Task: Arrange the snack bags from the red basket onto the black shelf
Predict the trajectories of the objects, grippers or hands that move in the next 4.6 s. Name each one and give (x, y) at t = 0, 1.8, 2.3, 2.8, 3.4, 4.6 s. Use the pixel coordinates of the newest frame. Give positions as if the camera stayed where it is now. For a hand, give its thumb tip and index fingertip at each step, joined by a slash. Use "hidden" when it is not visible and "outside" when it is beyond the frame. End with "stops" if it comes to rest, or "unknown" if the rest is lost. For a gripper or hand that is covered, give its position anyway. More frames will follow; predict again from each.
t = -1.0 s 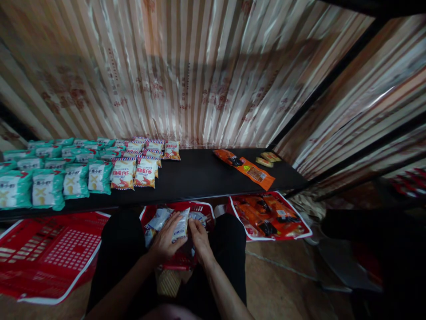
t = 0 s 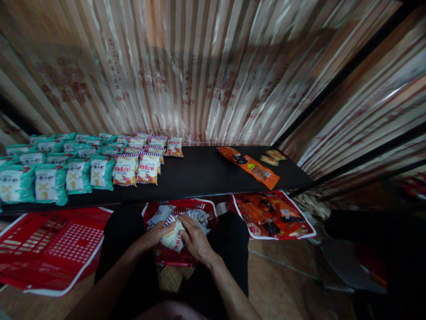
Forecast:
white and red snack bag with striped edges: (172, 233) (176, 224) (177, 224) (183, 217) (182, 207) (179, 177)
left hand: (175, 222)/(179, 228) (171, 215)/(173, 217) (170, 211)/(174, 216) (177, 223)/(181, 217) (177, 218)/(179, 209) (171, 187)/(170, 182)
right hand: (181, 232)/(176, 217) (185, 221)/(183, 224) (181, 224)/(180, 222) (187, 218)/(185, 219) (188, 211)/(186, 208) (180, 182)/(182, 182)

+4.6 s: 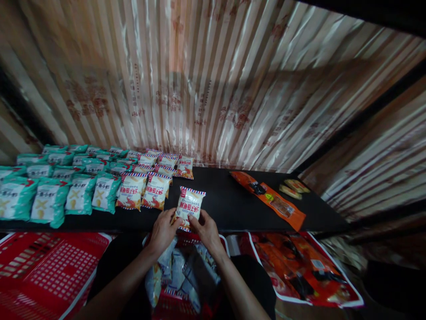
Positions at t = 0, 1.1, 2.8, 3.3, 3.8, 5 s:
white and red snack bag with striped edges: (189, 207) (190, 188) (186, 170) (185, 169) (185, 170) (184, 174)
left hand: (178, 219)/(177, 210) (184, 207)/(183, 194) (185, 194)/(183, 183) (185, 193)/(183, 183) (185, 193)/(183, 183) (187, 220)/(192, 207)
right hand: (191, 215)/(191, 213) (192, 193)/(193, 193) (188, 176)/(191, 171) (188, 174)/(190, 169) (188, 174)/(195, 169) (192, 210)/(187, 205)

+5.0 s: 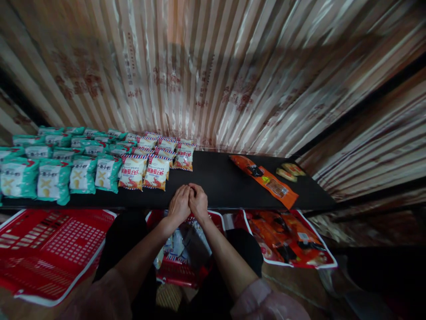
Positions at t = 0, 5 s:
left hand: (188, 199)/(192, 188) (187, 247)/(191, 238)

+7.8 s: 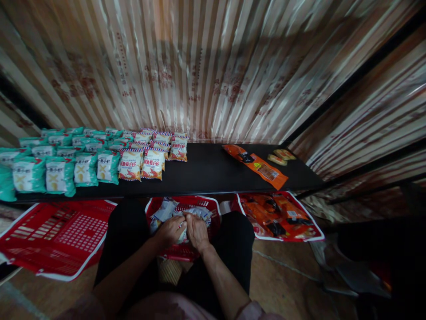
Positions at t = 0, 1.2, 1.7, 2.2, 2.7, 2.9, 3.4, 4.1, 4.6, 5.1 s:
white and red snack bag with striped edges: (182, 231) (178, 228) (183, 224) (187, 219) (188, 215) (186, 209) (189, 195) (191, 165) (186, 159) (184, 155)
left hand: (186, 224)/(189, 225) (182, 213)/(180, 216) (179, 209)/(181, 211) (188, 220)/(187, 214) unknown
right hand: (188, 215)/(182, 222) (183, 216)/(181, 216) (190, 212)/(186, 218) (196, 209)/(190, 215) (196, 210)/(190, 212) (193, 211)/(189, 209) (192, 202)/(189, 199) (191, 170)/(191, 170) (186, 163)/(186, 165) (185, 160)/(185, 162)

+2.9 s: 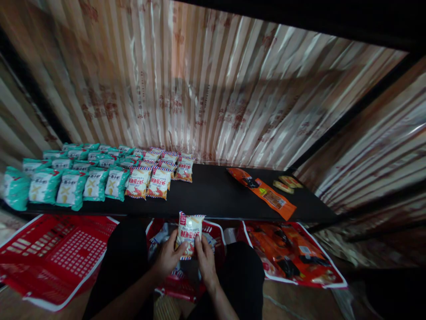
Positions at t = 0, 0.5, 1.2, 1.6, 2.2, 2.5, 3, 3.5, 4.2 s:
white and red snack bag with striped edges: (189, 234) (193, 219) (197, 188) (192, 181) (190, 177) (187, 176) stops
left hand: (187, 242)/(184, 231) (186, 224)/(186, 213) (190, 190)/(189, 183) (185, 185)/(183, 179) (185, 193)/(183, 180) (185, 195)/(183, 183) (184, 197)/(183, 185) (184, 196)/(183, 184) (187, 200)/(189, 192)
right hand: (197, 238)/(191, 235) (196, 227)/(193, 223) (196, 192)/(196, 192) (191, 184)/(191, 186) (190, 182)/(190, 183) (188, 181)/(188, 181) (187, 180)/(187, 180) (188, 180)/(190, 179) (193, 184)/(194, 182)

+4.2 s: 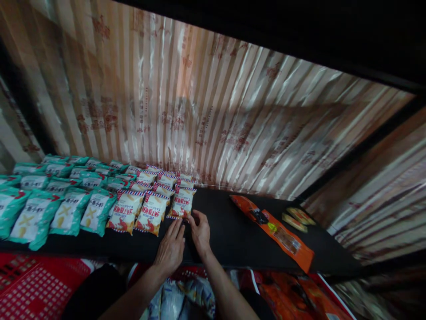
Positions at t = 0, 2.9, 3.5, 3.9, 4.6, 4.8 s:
white and red snack bag with striped edges: hidden (175, 319) (178, 314) (175, 312) (173, 311) (173, 309)
right hand: (191, 216)/(192, 212) (182, 306)/(181, 319) (177, 317)/outside (176, 317)/outside (181, 319)/outside outside

